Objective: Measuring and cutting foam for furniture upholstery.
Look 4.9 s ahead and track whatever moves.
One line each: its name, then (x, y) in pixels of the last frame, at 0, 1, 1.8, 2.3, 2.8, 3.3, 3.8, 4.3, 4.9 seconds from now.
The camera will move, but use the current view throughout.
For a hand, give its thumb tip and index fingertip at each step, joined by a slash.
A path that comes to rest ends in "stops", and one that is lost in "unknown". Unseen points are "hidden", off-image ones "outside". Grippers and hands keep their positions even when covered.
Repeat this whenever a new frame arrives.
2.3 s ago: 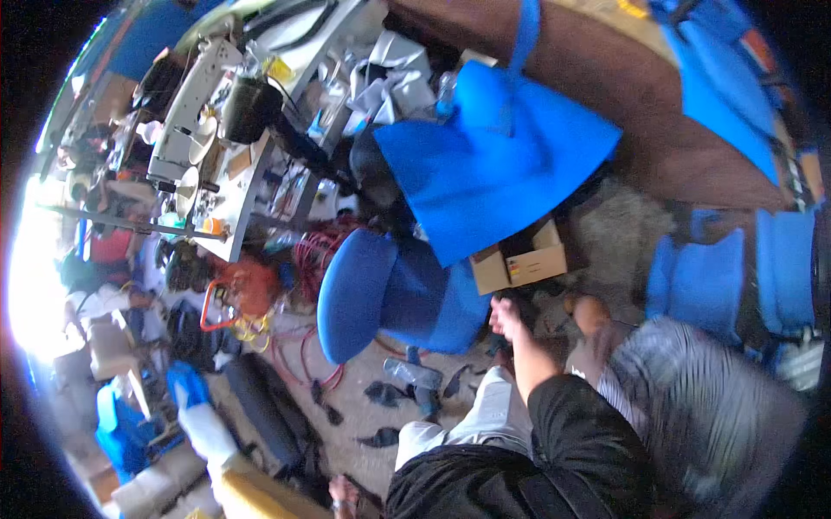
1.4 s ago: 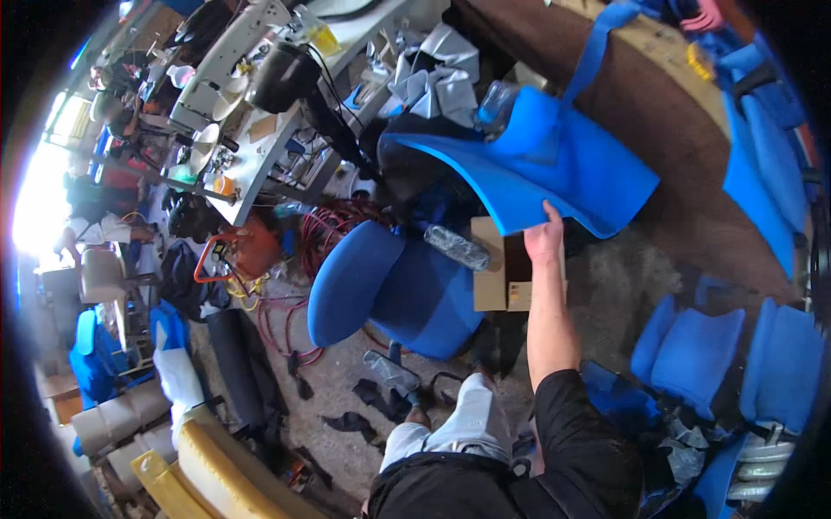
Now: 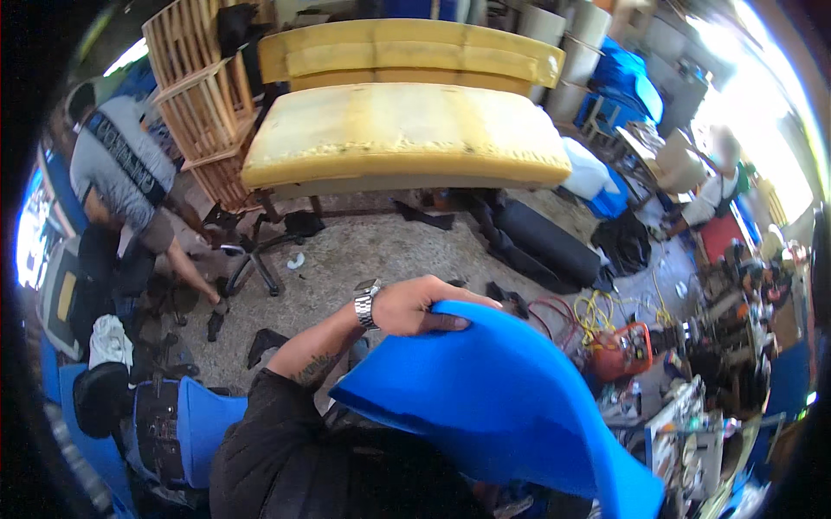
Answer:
large blue foam sheet: (500, 396) (332, 160) (357, 131) (350, 119) (346, 128) (347, 131) (344, 126) (348, 134) (358, 130)
left hand: (461, 331)/(496, 310) (267, 164)/(265, 165) (278, 136)/(277, 142) (270, 129)/(267, 134) (269, 138)/(266, 143) (272, 136)/(267, 141) (272, 134)/(267, 141) (271, 139)/(267, 145) (270, 141)/(264, 147)
right hand: (551, 374)/(554, 356) (386, 128)/(402, 126) (375, 155)/(372, 169) (366, 136)/(372, 139) (364, 153)/(370, 157) (364, 153)/(369, 159) (363, 145)/(363, 148) (362, 155)/(366, 161) (380, 137)/(385, 144)

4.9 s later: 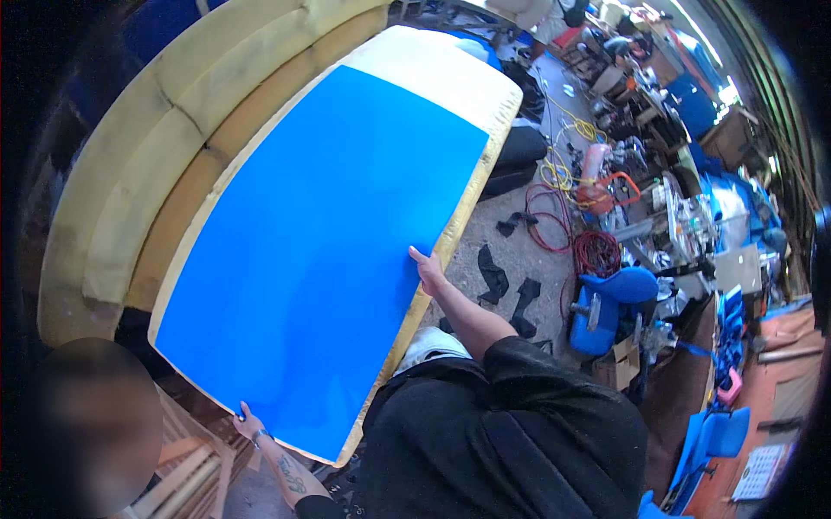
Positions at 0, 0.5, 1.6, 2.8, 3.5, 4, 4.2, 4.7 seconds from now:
large blue foam sheet: (318, 253) (325, 276) (311, 273) (317, 134) stops
left hand: (242, 400)/(240, 408) (240, 399)/(237, 408) (274, 417)/(268, 423) (475, 292)/(455, 272) (539, 303)/(530, 285) (560, 235)/(551, 227) (553, 232)/(542, 226) (580, 216)/(572, 214)
right hand: (412, 247)/(411, 243) (415, 257)/(419, 254) (416, 259)/(418, 252) (555, 381)/(554, 382) (523, 422)/(519, 424) (621, 299)/(619, 299) (610, 293)/(607, 296) (638, 258)/(636, 260)

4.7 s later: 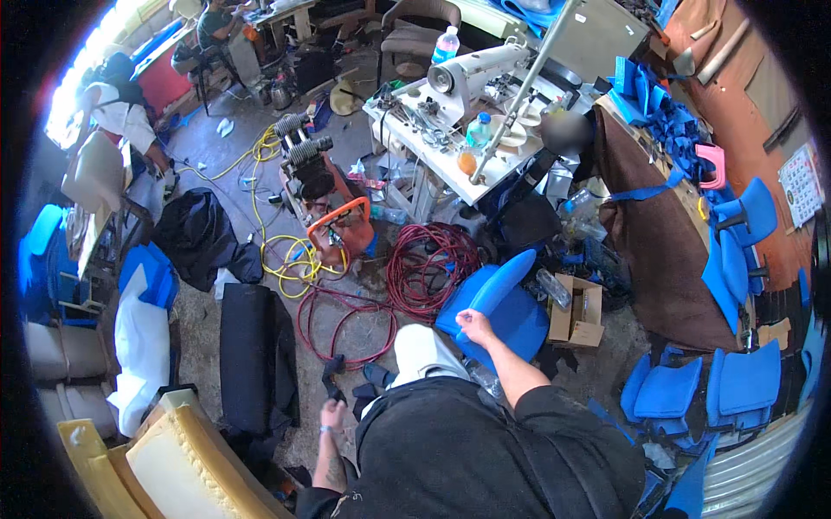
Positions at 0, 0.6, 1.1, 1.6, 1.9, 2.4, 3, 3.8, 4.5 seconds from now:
left hand: (343, 403)/(338, 403) (363, 436)/(360, 443) (372, 398)/(373, 403) (319, 388)/(319, 391) (227, 351)/(225, 349) (279, 387)/(274, 389) (191, 311)/(194, 323) (177, 232)/(180, 243) (176, 179)/(177, 191)
right hand: (457, 319)/(460, 317) (407, 154)/(409, 151) (348, 266)/(345, 263) (357, 226)/(365, 227) (395, 308)/(408, 314) (350, 276)/(353, 278) (308, 256)/(317, 257) (248, 168)/(252, 171) (237, 124)/(241, 126)

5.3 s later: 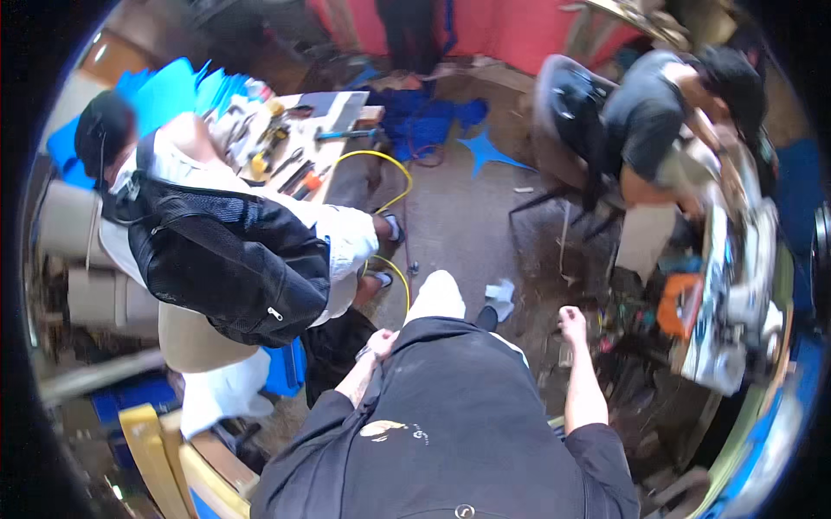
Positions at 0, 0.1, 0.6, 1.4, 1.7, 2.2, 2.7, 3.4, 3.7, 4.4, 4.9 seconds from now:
left hand: (395, 340)/(390, 347) (418, 308)/(413, 311) (400, 200)/(405, 202) (462, 212)/(469, 216) (496, 242)/(501, 244) (515, 343)/(518, 340) (474, 434)/(484, 420) outside/(425, 515) outside outside outside
right hand: (557, 319)/(558, 320) (559, 261)/(560, 261) (511, 142)/(511, 146) (448, 101)/(450, 101) (405, 157)/(408, 155) (434, 312)/(432, 309) (370, 417)/(371, 411) (314, 476)/(314, 473) (327, 478)/(329, 474) outside outside

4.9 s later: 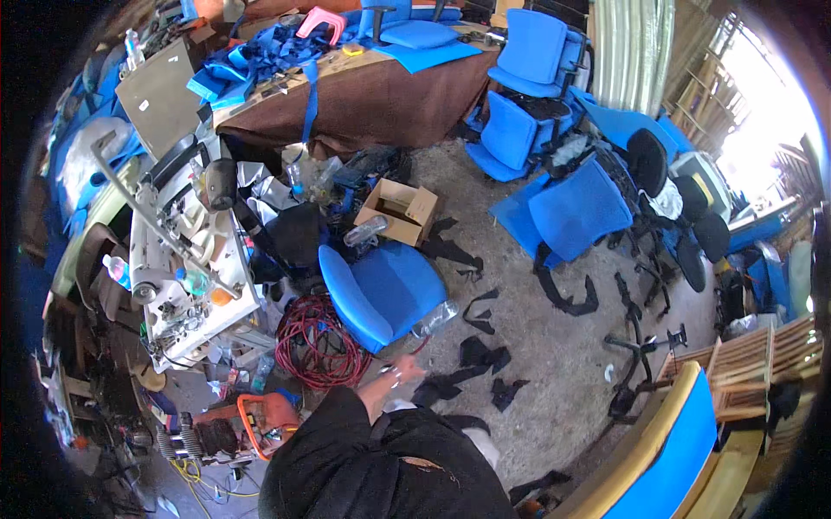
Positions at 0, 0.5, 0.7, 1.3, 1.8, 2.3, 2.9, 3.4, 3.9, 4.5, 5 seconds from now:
star-shaped blue foam scrap: hidden hidden hidden (450, 33) (450, 33) (450, 33) (450, 33) (443, 41) (470, 26) (466, 31) (466, 31)
left hand: (425, 373)/(410, 369) (464, 290)/(453, 288) (471, 301)/(461, 303) (476, 213)/(466, 217) (448, 139)/(440, 143) (434, 57)/(431, 57) (415, 36)/(412, 35) (410, 36)/(409, 35) (407, 37)/(407, 37) (405, 44)/(399, 46) (406, 45)/(397, 46)
right hand: (502, 480)/(499, 483) (563, 387)/(562, 388) (596, 336)/(595, 339) (566, 226)/(566, 230) (521, 164)/(521, 168) (484, 103)/(483, 105) (462, 32)/(462, 31) (458, 43)/(454, 41) (469, 26)/(468, 30) (455, 40)/(456, 40) (455, 37)/(456, 38)

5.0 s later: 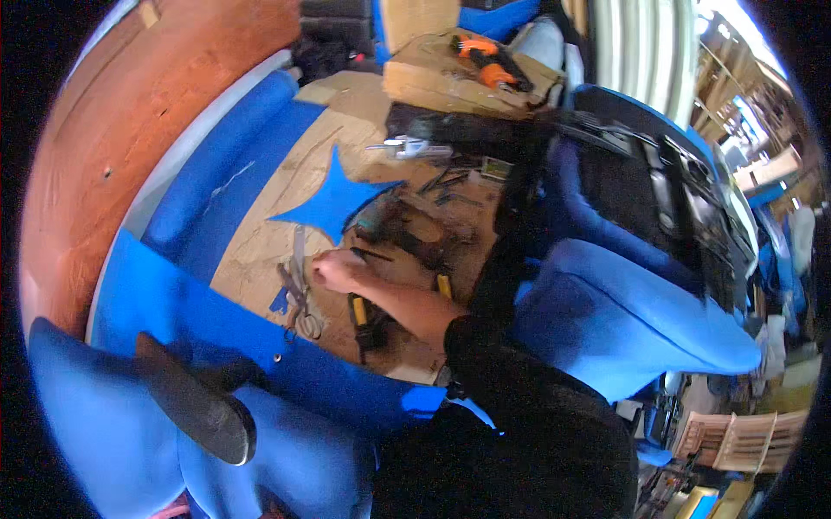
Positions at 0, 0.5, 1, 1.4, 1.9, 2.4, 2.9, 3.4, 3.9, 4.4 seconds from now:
left hand: (275, 497)/(263, 499) (308, 482)/(279, 460) (286, 457)/(257, 442) (464, 491)/(455, 479) (542, 471)/(534, 467) (609, 494)/(609, 492) outside outside outside outside
right hand: (320, 276)/(322, 272) (385, 388)/(389, 378) (494, 516)/(496, 512) outside outside outside outside outside outside unknown

